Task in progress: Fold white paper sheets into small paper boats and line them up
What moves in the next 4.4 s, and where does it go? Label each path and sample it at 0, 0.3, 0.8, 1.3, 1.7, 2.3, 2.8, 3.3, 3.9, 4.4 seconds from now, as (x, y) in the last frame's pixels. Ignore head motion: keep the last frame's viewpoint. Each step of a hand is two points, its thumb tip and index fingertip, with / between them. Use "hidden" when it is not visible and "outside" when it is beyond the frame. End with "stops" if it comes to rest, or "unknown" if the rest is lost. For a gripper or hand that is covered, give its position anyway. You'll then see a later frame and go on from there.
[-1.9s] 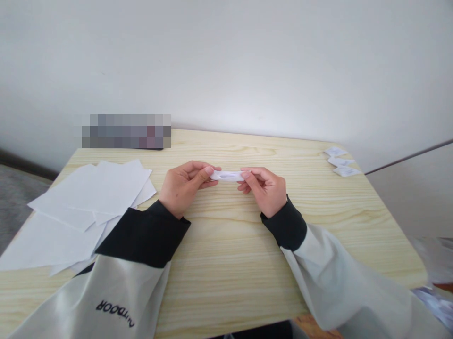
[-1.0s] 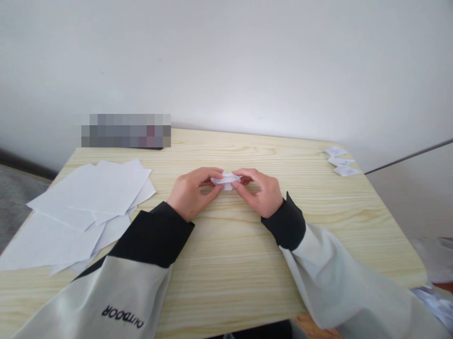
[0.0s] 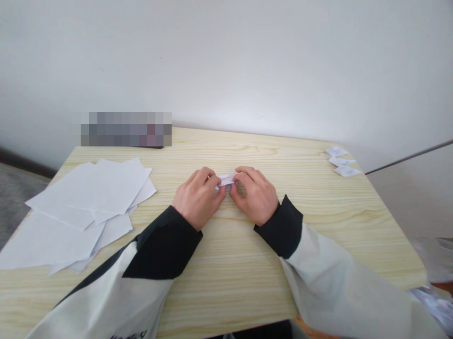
left hand: (223, 184)/(220, 185) (219, 185)/(220, 186) (218, 183)/(219, 183) (218, 182)/(219, 182) (221, 184)/(222, 182) (217, 172)/(218, 168) (223, 189)/(216, 184) (224, 190)/(218, 186) (224, 184)/(217, 177) (219, 173)/(220, 170)
right hand: (235, 185)/(231, 182) (234, 185)/(229, 185) (232, 184)/(229, 184) (232, 182)/(229, 182) (233, 184)/(231, 182) (244, 179)/(243, 177) (244, 180)/(242, 181) (238, 191)/(247, 193) (234, 186)/(248, 182) (237, 178)/(244, 176)

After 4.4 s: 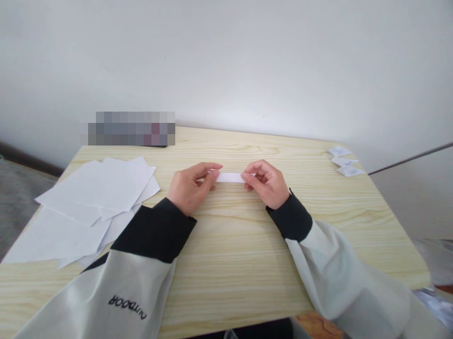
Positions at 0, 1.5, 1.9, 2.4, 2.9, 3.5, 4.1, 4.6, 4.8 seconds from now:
white paper boat: (231, 177) (232, 184) (230, 184) (233, 188) stops
left hand: (223, 171)/(223, 168) (230, 185)/(233, 183) (230, 186)/(229, 187) (234, 193)/(232, 195) (228, 191)/(232, 192) (230, 187)/(232, 191) (227, 189)/(228, 188) (232, 192)/(230, 186) (232, 189)/(229, 188)
right hand: (240, 177)/(247, 175) (237, 182)/(237, 186) (234, 186)/(235, 186) (234, 189)/(233, 191) (236, 188)/(230, 186) (236, 187)/(231, 187) (235, 191)/(231, 186) (235, 189)/(231, 188) (236, 191)/(232, 191)

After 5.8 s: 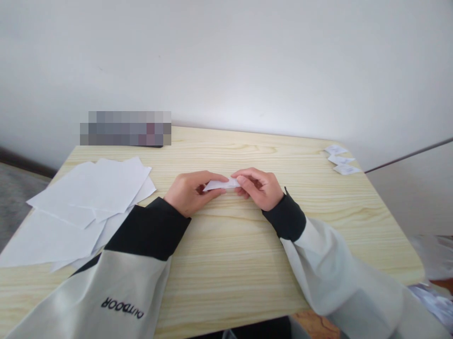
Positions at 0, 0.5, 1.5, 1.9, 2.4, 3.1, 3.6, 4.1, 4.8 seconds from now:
left hand: (225, 191)/(226, 183) (221, 183)/(222, 182) (222, 188)/(227, 183) (221, 184)/(224, 184) (223, 188)/(223, 187) (219, 189)/(220, 185) (221, 191)/(221, 184) (220, 190)/(221, 183) (214, 177)/(213, 177)
right hand: (236, 182)/(230, 179) (235, 184)/(233, 182) (234, 187)/(232, 187) (235, 192)/(230, 187) (233, 189)/(230, 187) (232, 190)/(230, 189) (230, 191)/(227, 185) (233, 188)/(229, 183) (239, 179)/(239, 179)

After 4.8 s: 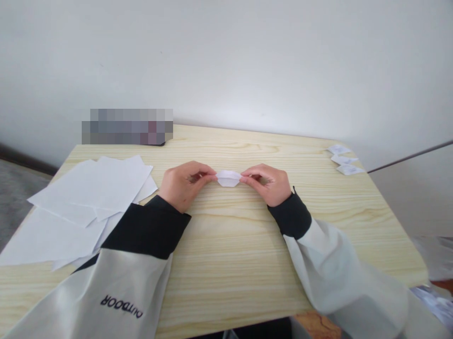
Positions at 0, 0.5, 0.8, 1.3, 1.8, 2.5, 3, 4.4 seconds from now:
white paper boat: (228, 178) (229, 184) (229, 183) (229, 185) (227, 183) (226, 183) (227, 181) (267, 166)
left hand: (217, 176)/(215, 176) (218, 178)/(217, 184) (219, 182)/(218, 178) (221, 184)/(223, 183) (222, 186)/(224, 178) (219, 181)/(223, 179) (223, 187)/(222, 172) (216, 183)/(218, 171)
right hand: (241, 179)/(241, 179) (236, 181)/(238, 185) (238, 179)/(238, 181) (232, 187)/(231, 183) (232, 188)/(228, 181) (231, 183)/(229, 182) (233, 181)/(231, 177) (278, 165)/(274, 165)

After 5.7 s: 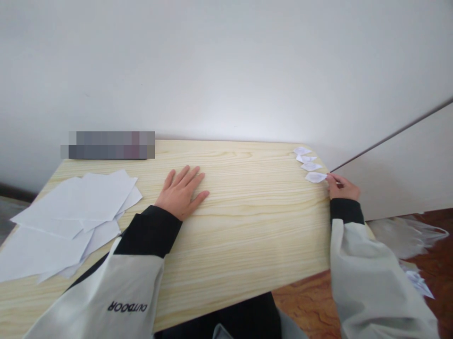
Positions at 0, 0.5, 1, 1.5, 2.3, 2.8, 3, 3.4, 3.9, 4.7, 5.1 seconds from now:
white paper sheet: (98, 198) (98, 198) (98, 198) (95, 195) (168, 175) (201, 166) (203, 165) (209, 169) stops
left hand: (205, 192)/(204, 175) (206, 192)/(204, 176) (142, 198)/(124, 184) (121, 200)/(120, 198) (167, 181)/(174, 180) (190, 175)/(203, 175) (189, 176)/(203, 177) (192, 176)/(204, 178) stops
right hand: (327, 177)/(328, 175) (285, 182)/(283, 179) (209, 188)/(203, 187) (206, 187)/(201, 186) (209, 181)/(206, 176) (220, 169)/(215, 163) (220, 168)/(221, 158) stops

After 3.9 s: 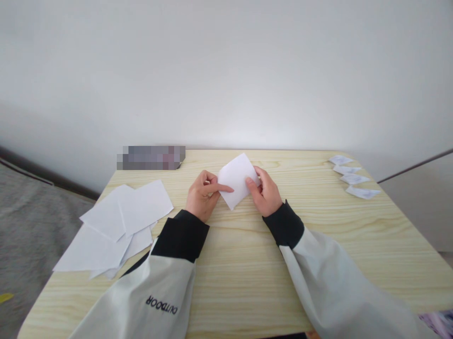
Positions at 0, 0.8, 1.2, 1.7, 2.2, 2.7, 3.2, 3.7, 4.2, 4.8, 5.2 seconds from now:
white paper sheet: (237, 180) (237, 181) (238, 180) (237, 181) (238, 179) (234, 183) (235, 189) (233, 191) (233, 194) (236, 191) (233, 190)
left hand: (221, 187)/(233, 189) (221, 186)/(232, 191) (221, 187)/(233, 190) (218, 187)/(232, 190) (216, 184)/(226, 179) (224, 185)/(211, 162) (225, 187)/(215, 163) (228, 188)/(225, 184) (212, 167)/(224, 178) (228, 189)/(226, 181) (228, 183)/(227, 183)
right hand: (248, 179)/(249, 170) (247, 179)/(248, 169) (247, 179)/(249, 169) (247, 179)/(250, 171) (248, 179)/(253, 177) (243, 185)/(248, 185) (243, 186)/(242, 181) (245, 189)/(241, 183) (249, 192)/(237, 187) (259, 178)/(245, 176) (247, 186)/(244, 180)

